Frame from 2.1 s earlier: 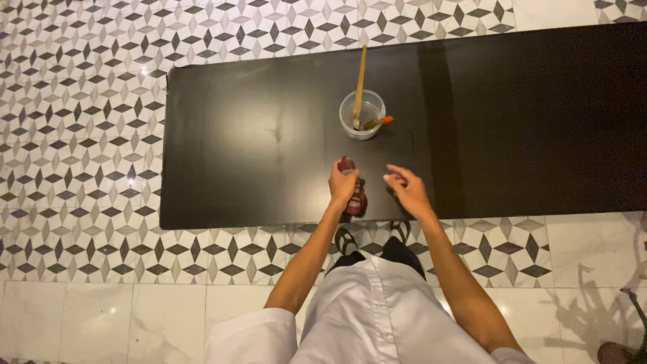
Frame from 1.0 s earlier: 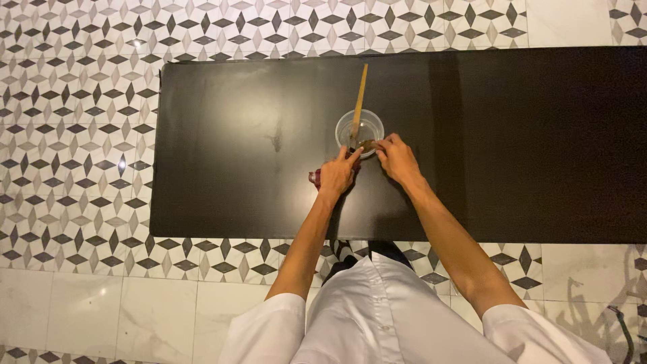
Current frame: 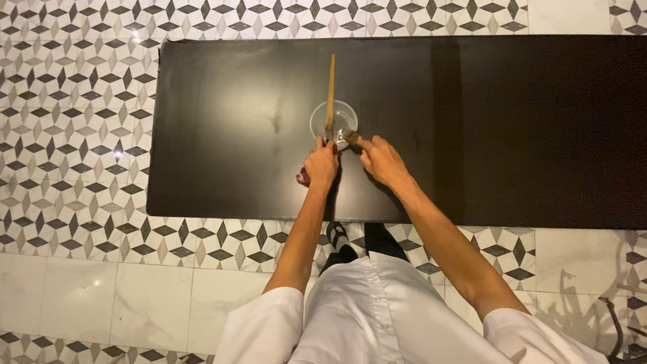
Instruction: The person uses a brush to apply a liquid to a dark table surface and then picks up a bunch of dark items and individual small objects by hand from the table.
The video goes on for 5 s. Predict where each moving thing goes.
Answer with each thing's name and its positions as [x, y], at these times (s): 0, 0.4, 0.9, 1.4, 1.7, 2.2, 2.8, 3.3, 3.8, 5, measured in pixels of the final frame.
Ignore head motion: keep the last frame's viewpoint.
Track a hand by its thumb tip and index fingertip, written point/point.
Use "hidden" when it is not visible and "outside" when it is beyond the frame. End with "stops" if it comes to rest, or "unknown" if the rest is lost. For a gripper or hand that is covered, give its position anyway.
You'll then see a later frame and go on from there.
short paintbrush with orange handle tip: [358, 142] [360, 144] [360, 142] [358, 146] [361, 147] [362, 149] [374, 142] [419, 91] [436, 56] [429, 71]
maroon and white patterned cloth: [308, 175] [309, 176] [308, 176] [309, 177] [311, 178] [311, 178] [345, 165] [367, 152] [368, 141] [368, 142]
left hand: [335, 150]/[331, 148] [335, 151]/[331, 145] [338, 153]/[332, 146] [339, 155]/[334, 141] [337, 158]/[334, 142] [335, 158]/[333, 142] [352, 164]/[343, 139] [372, 157]/[372, 133] [376, 148]/[373, 126] [376, 147]/[374, 126]
right hand: [365, 156]/[360, 140] [368, 158]/[363, 143] [373, 144]/[366, 140] [373, 148]/[366, 147] [374, 148]/[367, 147] [378, 152]/[371, 150] [394, 145]/[382, 145] [431, 95]/[426, 93] [444, 56]/[442, 53] [435, 79]/[433, 70]

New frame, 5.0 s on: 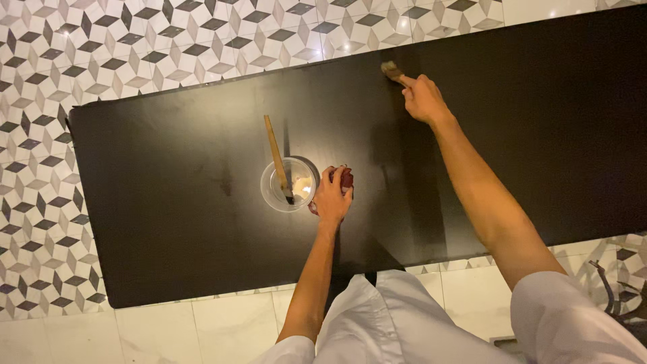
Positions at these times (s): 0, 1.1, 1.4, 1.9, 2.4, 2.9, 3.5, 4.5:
short paintbrush with orange handle tip: [398, 76] [399, 129] [398, 145] [404, 172] [408, 200] [412, 220] [413, 249] [424, 271]
maroon and white patterned cloth: [340, 185] [333, 201] [331, 210] [329, 224] [327, 234] [328, 238] stops
left hand: [351, 188]/[343, 167] [343, 205]/[339, 183] [341, 214]/[339, 192] [339, 226]/[339, 206] [338, 234]/[337, 214] [338, 238]/[336, 219] stops
right hand: [406, 91]/[403, 77] [409, 140]/[403, 130] [409, 154]/[403, 142] [415, 179]/[407, 169] [421, 207]/[411, 197] [424, 228]/[415, 218] [427, 257]/[416, 247] [433, 274]/[428, 268]

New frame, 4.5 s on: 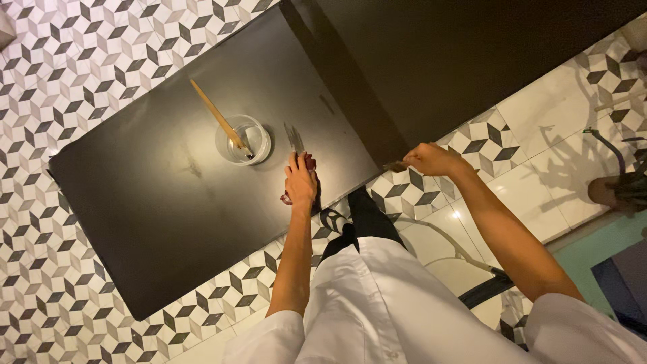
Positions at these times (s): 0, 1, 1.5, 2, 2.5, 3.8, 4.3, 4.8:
short paintbrush with orange handle tip: [401, 165] [397, 144] [380, 111] [363, 80] [346, 49] [320, 8] [316, 2] [313, 5]
maroon and white patterned cloth: [303, 176] [306, 175] [309, 170] [308, 165] [308, 155] [307, 146] stops
left hand: [313, 172]/[303, 153] [316, 171]/[308, 153] [322, 169]/[311, 149] [324, 162]/[314, 145] [323, 153]/[312, 134] [324, 145]/[310, 126] stops
right hand: [409, 161]/[405, 163] [407, 131]/[414, 139] [387, 100]/[391, 106] [371, 68]/[369, 70] [354, 40]/[353, 43] [330, 7]/[330, 7] [325, 1]/outside [321, 14]/[317, 5]

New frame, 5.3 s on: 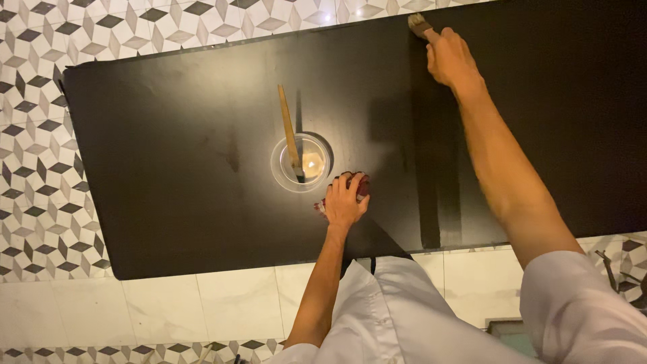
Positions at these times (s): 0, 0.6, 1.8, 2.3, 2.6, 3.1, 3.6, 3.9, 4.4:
short paintbrush with orange handle tip: [424, 29] [424, 40] [430, 119] [433, 153] [431, 167] [436, 195] [437, 222] [436, 239] [436, 258]
maroon and white patterned cloth: [348, 193] [348, 191] [345, 198] [342, 209] [340, 217] [338, 223] stops
left hand: [367, 197]/[361, 174] [367, 194]/[360, 170] [364, 198]/[360, 175] [360, 207]/[357, 187] [358, 215]/[355, 196] [357, 219]/[355, 201] stops
right hand: [429, 48]/[427, 31] [434, 53]/[430, 39] [439, 114]/[432, 102] [440, 143]/[433, 128] [436, 152]/[431, 139] [441, 182]/[436, 166] [442, 207]/[436, 190] [443, 226]/[435, 209] [442, 246]/[434, 227]

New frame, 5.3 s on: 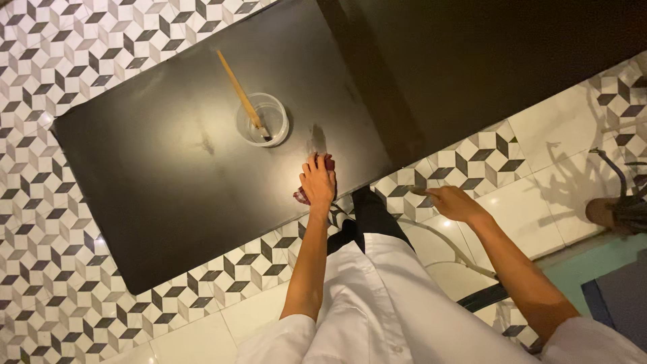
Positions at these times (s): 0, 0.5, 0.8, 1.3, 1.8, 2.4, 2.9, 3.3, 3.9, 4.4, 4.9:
short paintbrush with orange handle tip: [425, 192] [389, 156] [333, 128] [299, 107] [275, 121] stops
maroon and white patterned cloth: [317, 179] [325, 175] [333, 177] [337, 180] [356, 168] [390, 154] [401, 151] [402, 154] [400, 155] [397, 154] [395, 158]
left hand: [332, 172]/[324, 155] [332, 168]/[323, 152] [335, 164]/[323, 152] [327, 160]/[318, 153] [339, 152]/[340, 146] [385, 145]/[380, 139] [393, 151]/[385, 149] [401, 163]/[387, 156] [397, 163]/[386, 158] [392, 162]/[381, 157] [403, 168]/[392, 152]
right hand: [431, 197]/[425, 191] [407, 159]/[398, 155] [353, 129]/[344, 125] [312, 104]/[306, 103] [341, 144]/[335, 141] [397, 171]/[394, 151] [414, 155]/[411, 141] [416, 152]/[412, 142] [407, 162]/[406, 144] [401, 162]/[400, 144] [404, 159]/[396, 148]

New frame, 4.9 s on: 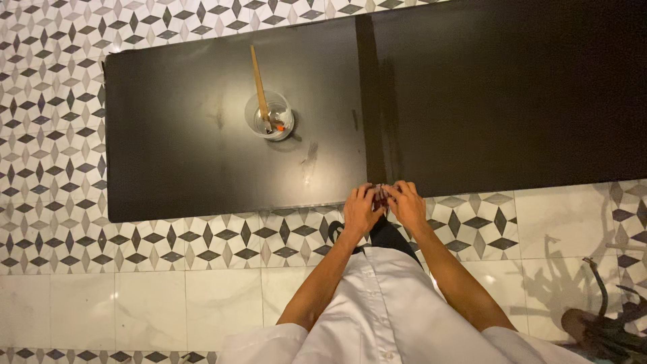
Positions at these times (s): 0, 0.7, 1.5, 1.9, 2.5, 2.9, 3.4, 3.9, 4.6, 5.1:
maroon and white patterned cloth: [379, 195] [381, 198] [381, 193] [378, 177] [376, 144] [375, 132] [373, 119] [372, 106] [370, 90] [368, 72]
left hand: [383, 207]/[377, 189] [375, 203]/[375, 191] [370, 201]/[376, 190] [369, 186]/[370, 181] [364, 152]/[365, 148] [364, 138]/[363, 135] [362, 129]/[361, 123] [358, 118]/[359, 112] [361, 105]/[360, 95] [359, 85]/[358, 74]
right hand: [388, 200]/[384, 187] [388, 214]/[385, 189] [389, 203]/[386, 187] [387, 185]/[383, 171] [385, 152]/[379, 139] [382, 138]/[378, 126] [380, 125]/[375, 112] [378, 111]/[374, 99] [379, 94]/[374, 83] [378, 74]/[373, 64]

